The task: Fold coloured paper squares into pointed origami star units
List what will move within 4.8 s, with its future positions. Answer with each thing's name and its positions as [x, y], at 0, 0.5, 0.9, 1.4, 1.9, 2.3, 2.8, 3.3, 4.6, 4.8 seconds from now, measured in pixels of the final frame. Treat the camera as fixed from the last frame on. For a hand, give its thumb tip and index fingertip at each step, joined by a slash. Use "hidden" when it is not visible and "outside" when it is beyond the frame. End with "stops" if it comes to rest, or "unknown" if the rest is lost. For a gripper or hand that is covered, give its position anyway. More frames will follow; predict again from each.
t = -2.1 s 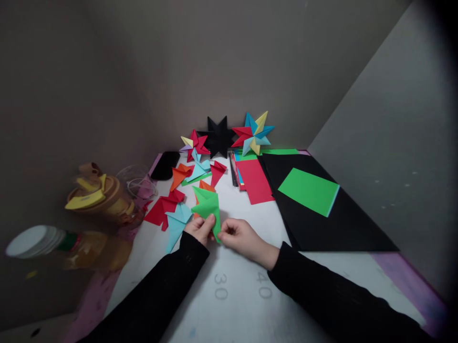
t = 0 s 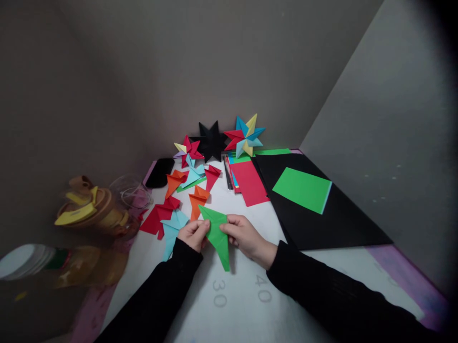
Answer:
green folded origami star unit: [216, 232] [212, 221] [209, 216] [212, 218] [216, 215] [214, 205] [211, 208] [210, 225] [220, 235] [219, 236]
left hand: [210, 220]/[207, 233] [203, 215]/[205, 229] [190, 211]/[195, 205] [204, 219]/[200, 210] [195, 212]/[195, 212] [193, 211]/[192, 224] [191, 211]/[189, 224] [188, 212]/[192, 221] [204, 222]/[208, 226] [205, 225]/[211, 227]
right hand: [220, 227]/[227, 233] [221, 223]/[220, 215] [224, 218]/[222, 210] [228, 215]/[221, 212] [228, 212]/[226, 210] [230, 213]/[229, 210] [233, 212]/[226, 211] [218, 229]/[219, 231] [223, 224]/[222, 227] [225, 225]/[225, 229]

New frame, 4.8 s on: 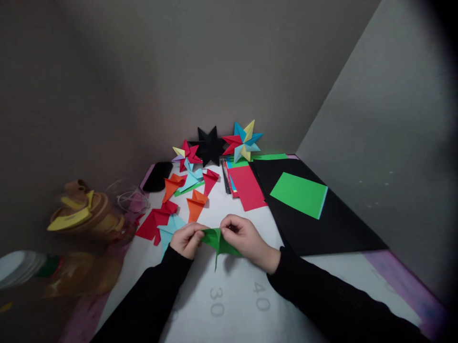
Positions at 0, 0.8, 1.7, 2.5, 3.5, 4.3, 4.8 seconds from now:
green folded origami star unit: [217, 242] [217, 238] [222, 224] [220, 231] [219, 231] [216, 237] [217, 239]
left hand: [202, 230]/[209, 232] [206, 233]/[216, 233] [214, 239]/[218, 225] [214, 240]/[217, 238] [210, 238]/[213, 232] [208, 239]/[214, 239] [212, 242]/[216, 241]
right hand: [223, 230]/[223, 234] [224, 228]/[221, 235] [220, 234]/[215, 234] [219, 236]/[218, 241] [221, 230]/[218, 226] [218, 239]/[213, 237] [218, 239]/[217, 240]

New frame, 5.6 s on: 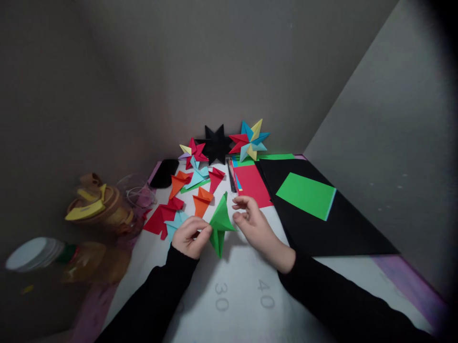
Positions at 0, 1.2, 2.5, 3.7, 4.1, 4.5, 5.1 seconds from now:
green folded origami star unit: [221, 222] [230, 228] [232, 230] [212, 213] [216, 222] [214, 238] [214, 246]
left hand: [208, 228]/[211, 232] [221, 238]/[215, 232] [223, 236]/[221, 238] [212, 222]/[206, 232] [215, 227]/[209, 240] [208, 222]/[203, 232] [203, 233]/[211, 221]
right hand: [236, 210]/[235, 202] [227, 224]/[225, 213] [227, 224]/[234, 210] [225, 224]/[227, 212] [218, 240]/[218, 238] [216, 253]/[222, 253] [219, 261]/[221, 259]

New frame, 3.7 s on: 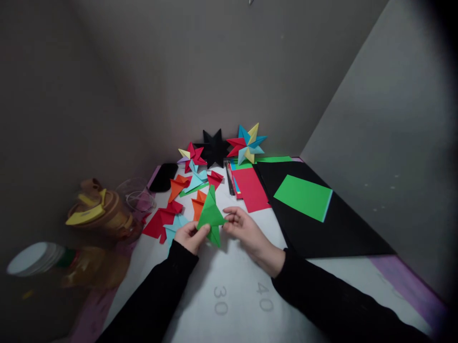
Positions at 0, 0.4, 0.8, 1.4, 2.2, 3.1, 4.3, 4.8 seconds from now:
green folded origami star unit: [211, 216] [215, 225] [213, 240] [213, 249] [212, 241] [227, 247] [229, 231] [228, 234]
left hand: [210, 225]/[205, 236] [214, 230]/[208, 243] [207, 225]/[202, 235] [202, 236]/[209, 224] [205, 226]/[204, 229] [217, 237]/[215, 242] [217, 243]/[224, 240] [215, 236]/[217, 235]
right hand: [224, 226]/[225, 215] [216, 243]/[217, 240] [215, 256]/[221, 256] [218, 264]/[220, 262] [213, 254]/[215, 253] [220, 235]/[232, 243] [227, 224]/[236, 229] [227, 225]/[233, 232]

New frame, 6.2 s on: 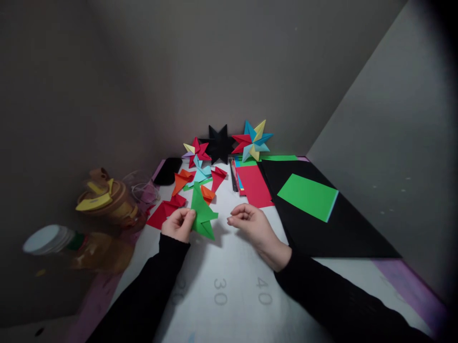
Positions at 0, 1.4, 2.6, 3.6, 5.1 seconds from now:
green folded origami star unit: [202, 212] [208, 210] [209, 223] [220, 230] [227, 198]
left hand: [195, 211]/[194, 214] [203, 216]/[196, 228] [188, 206]/[185, 209] [208, 225]/[203, 233] [219, 238]/[218, 225]
right hand: [228, 219]/[231, 214] [226, 223]/[228, 225] [221, 235]/[225, 233] [226, 218]/[226, 220] [288, 204]/[291, 193]

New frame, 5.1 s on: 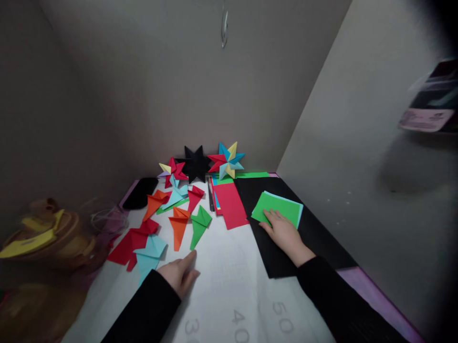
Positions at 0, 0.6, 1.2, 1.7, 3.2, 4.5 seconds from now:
green paper square: [277, 210] [279, 208] [221, 267] [209, 274] [216, 272] [220, 272]
left hand: [193, 270]/[194, 253] [192, 271]/[194, 253] [169, 263]/[184, 236] [189, 267]/[188, 256] [203, 292]/[198, 280] [196, 280]/[194, 284]
right hand: [262, 223]/[266, 212] [267, 219]/[266, 218] [245, 253]/[247, 250] [241, 261]/[233, 242] [237, 261]/[237, 270] [240, 258]/[248, 252]

